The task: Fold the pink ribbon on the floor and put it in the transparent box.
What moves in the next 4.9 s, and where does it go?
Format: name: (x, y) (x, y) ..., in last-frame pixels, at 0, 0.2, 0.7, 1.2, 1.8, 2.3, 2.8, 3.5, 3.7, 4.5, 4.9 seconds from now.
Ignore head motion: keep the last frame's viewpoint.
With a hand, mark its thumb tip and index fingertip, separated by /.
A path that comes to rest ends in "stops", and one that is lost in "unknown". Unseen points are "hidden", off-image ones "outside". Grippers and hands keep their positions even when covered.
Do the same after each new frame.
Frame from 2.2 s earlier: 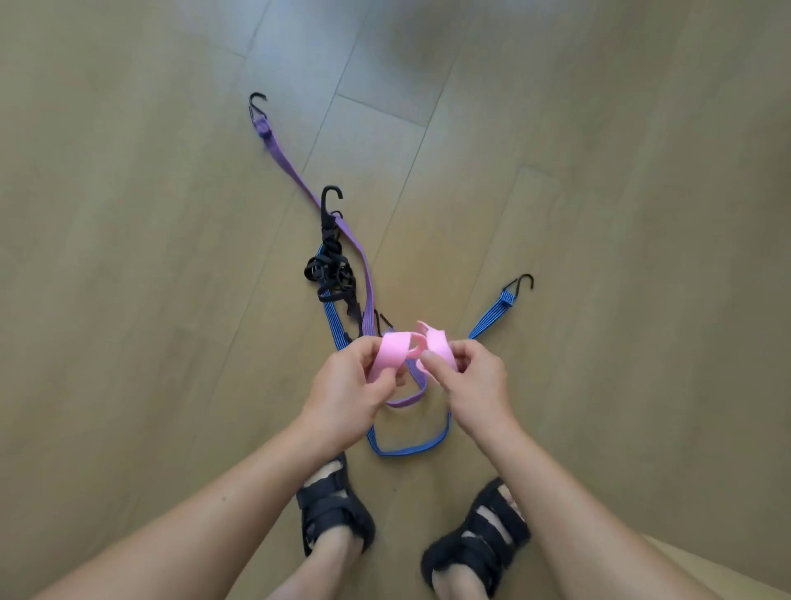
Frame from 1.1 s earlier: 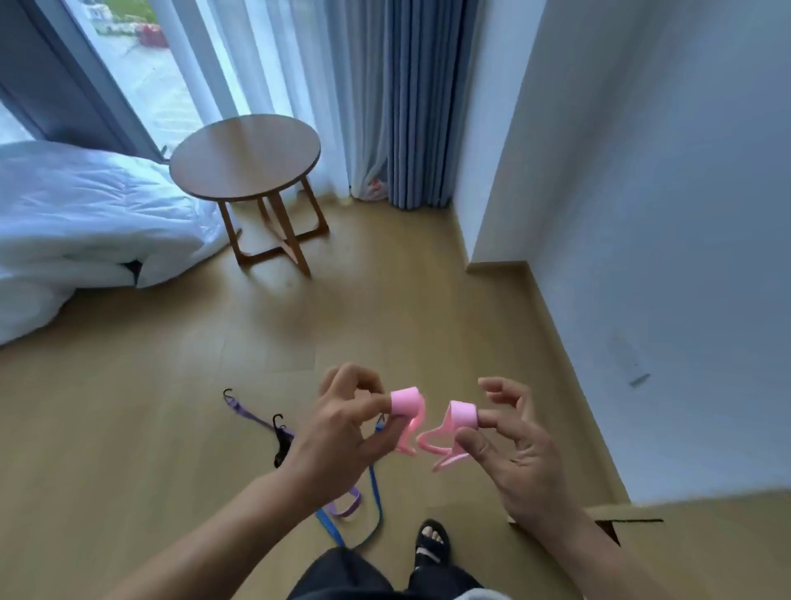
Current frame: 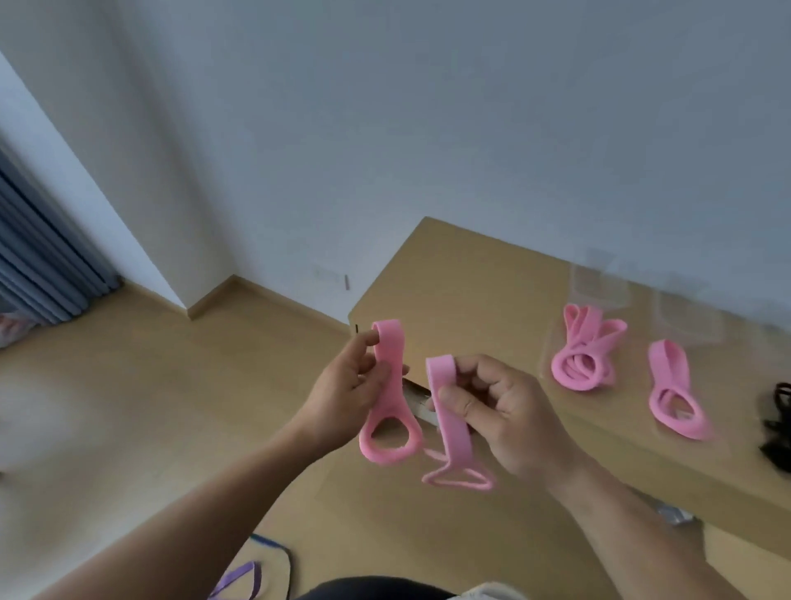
pink silicone strap: (389, 396) (494, 399) (668, 431) (684, 387) (691, 384) (681, 392) (678, 394) (680, 377) (680, 377) hidden hidden
pink silicone strap: (451, 423) (566, 428) (706, 437) (713, 388) (709, 386) (694, 395) (690, 396) (695, 393) (695, 393) hidden hidden
left hand: (385, 366)/(394, 340) (499, 372)/(506, 357) (720, 427)/(683, 383) (723, 372)/(699, 340) (705, 369)/(714, 333) (686, 393)/(673, 376) (681, 393)/(668, 384) (576, 384)/(569, 366) (504, 414)/(496, 386) (184, 571)/(158, 544) outside
right hand: (445, 393)/(435, 380) (558, 384)/(560, 366) (709, 382)/(717, 380) (718, 383)/(721, 373) (710, 376)/(720, 374) (706, 384)/(717, 387) (699, 393)/(688, 393) (597, 373)/(598, 363) (523, 397)/(517, 368) (244, 511)/(223, 476) (146, 566)/(127, 540)

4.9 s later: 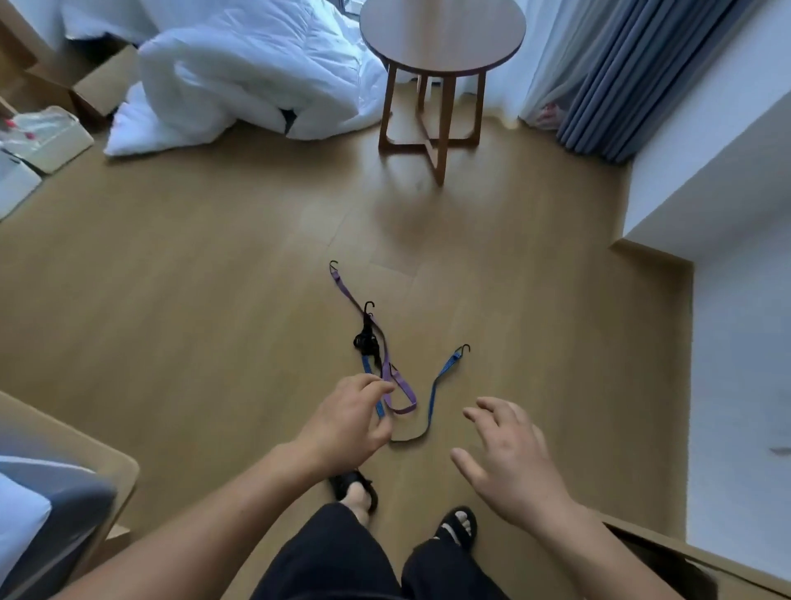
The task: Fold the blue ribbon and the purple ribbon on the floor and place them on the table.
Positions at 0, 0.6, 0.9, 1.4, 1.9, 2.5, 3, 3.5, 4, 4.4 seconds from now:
blue striped strap with hooks: (405, 440) (405, 440) (405, 440) (384, 417) (387, 391) (387, 275) (422, 216) (538, 140) (534, 120) (561, 230)
purple striped strap with hooks: (384, 353) (384, 353) (384, 353) (381, 375) (391, 365) (408, 296) (481, 296) (545, 271) (568, 295) (598, 336)
left hand: (391, 411)/(397, 377) (384, 382)/(385, 371) (385, 398)/(384, 390) (372, 403)/(370, 396) (372, 390)/(371, 384) (406, 317)/(408, 309) (416, 274)/(422, 269) (463, 218)/(486, 204) (511, 193)/(531, 199) (585, 268)/(595, 272)
right hand: (451, 444)/(462, 399) (397, 391)/(402, 382) (393, 401)/(397, 395) (382, 414)/(389, 410) (384, 396)/(392, 401) (389, 293)/(394, 303) (475, 242)/(467, 260) (560, 250)/(550, 261) (588, 235)/(569, 232) (630, 288)/(623, 285)

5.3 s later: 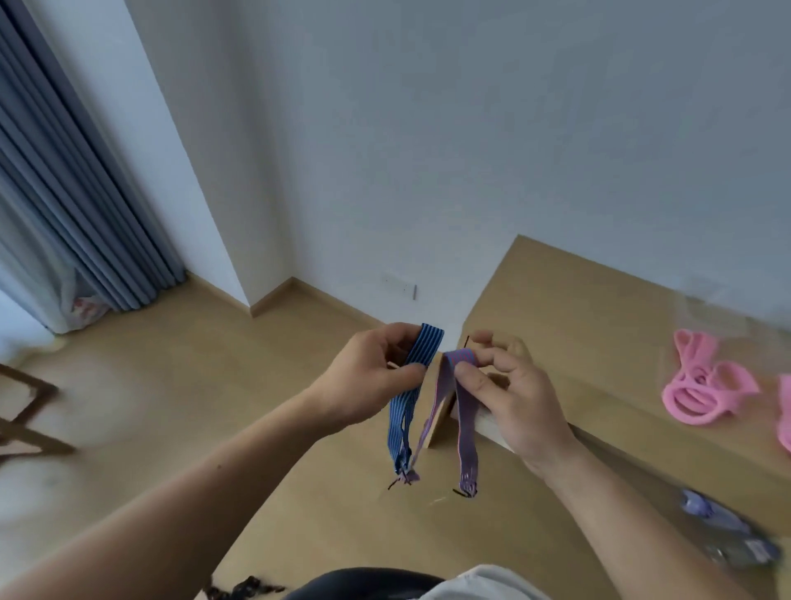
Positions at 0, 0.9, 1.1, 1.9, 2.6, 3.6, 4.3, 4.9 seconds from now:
blue striped strap with hooks: (410, 384) (752, 463) (788, 467) outside outside outside outside outside
purple striped strap with hooks: (457, 396) outside outside outside outside outside outside outside
left hand: (422, 371)/(435, 345) outside outside outside outside outside outside outside
right hand: (452, 365)/(450, 364) (707, 478)/(753, 430) outside/(789, 445) outside outside outside outside outside

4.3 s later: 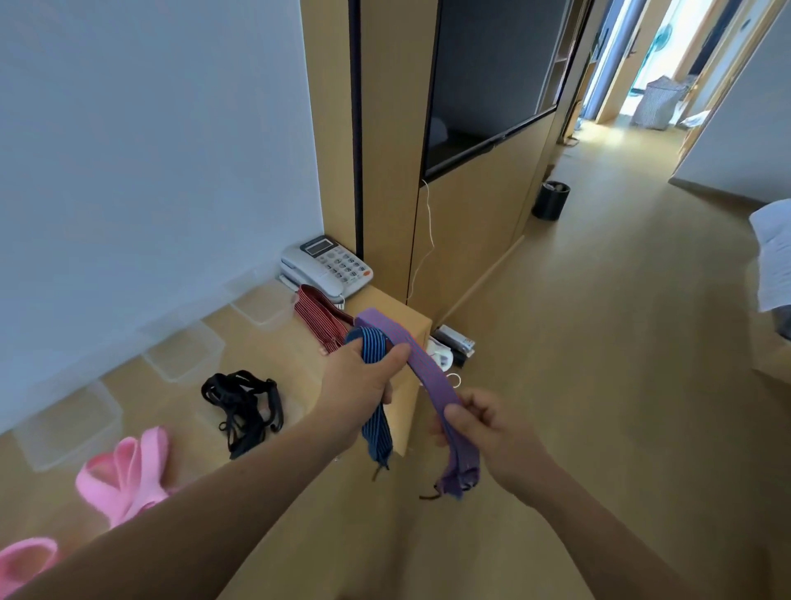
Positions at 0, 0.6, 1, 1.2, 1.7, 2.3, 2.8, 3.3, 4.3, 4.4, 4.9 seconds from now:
blue striped strap with hooks: (374, 390) (466, 360) (458, 341) (438, 359) (346, 336) (333, 303) (334, 297) (325, 302) (274, 293) (270, 292) (255, 330)
purple striped strap with hooks: (435, 386) (461, 346) (443, 351) (412, 349) (365, 348) (339, 321) (336, 328) (325, 307) (331, 300) stops
left hand: (403, 344)/(389, 363) (481, 340)/(471, 341) (455, 338)/(455, 345) (420, 332)/(425, 339) (335, 307)/(347, 320) (314, 294)/(321, 296) (310, 298)/(307, 288) (301, 291)/(300, 288) (222, 269)/(228, 270) (213, 270)/(218, 275) (235, 338)/(219, 340)
right hand: (449, 408)/(439, 415) (464, 298)/(458, 299) (443, 303)/(442, 301) (421, 306)/(422, 293) (363, 332)/(358, 324) (325, 298)/(327, 300) (319, 301)/(330, 301) (312, 290)/(308, 269) (265, 307)/(263, 314) (257, 310)/(252, 327) (239, 336)/(239, 338)

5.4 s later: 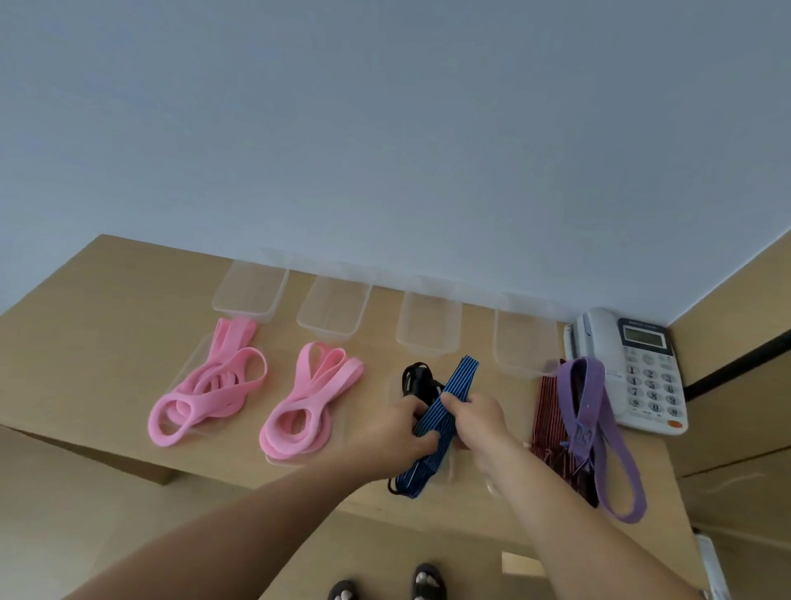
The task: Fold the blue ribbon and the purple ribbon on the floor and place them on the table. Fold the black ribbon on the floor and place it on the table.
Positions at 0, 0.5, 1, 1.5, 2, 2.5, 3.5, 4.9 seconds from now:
blue striped strap with hooks: (438, 424) (448, 415) (547, 434) (544, 437) (537, 438) (548, 417) stops
left hand: (437, 434)/(429, 416) (449, 428)/(448, 386) (549, 437)/(549, 413) (564, 453)/(552, 414) (543, 456)/(540, 422) (391, 419)/(383, 386) outside outside
right hand: (446, 393)/(441, 406) (458, 384)/(449, 396) (565, 401)/(559, 411) (563, 404)/(581, 423) (564, 409)/(576, 413) (420, 409)/(423, 388) outside outside

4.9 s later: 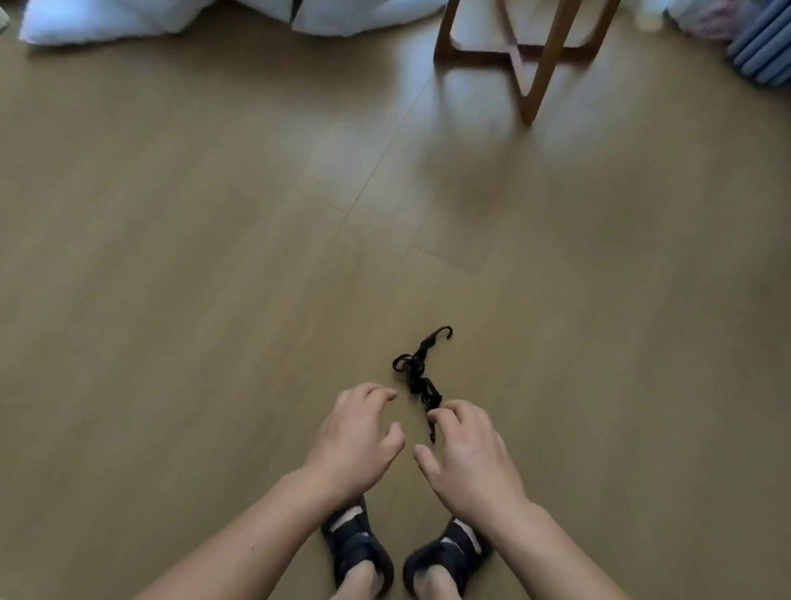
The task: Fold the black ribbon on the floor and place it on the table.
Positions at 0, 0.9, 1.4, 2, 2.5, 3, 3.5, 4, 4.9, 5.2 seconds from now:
black strap with hooks: (418, 374) (416, 392) (589, 463) hidden hidden hidden hidden hidden hidden hidden
left hand: (400, 413)/(397, 380) (406, 408)/(414, 366) (576, 496)/(574, 447) unknown
right hand: (414, 437)/(428, 404) (422, 403)/(416, 397) (687, 496)/(652, 514) unknown

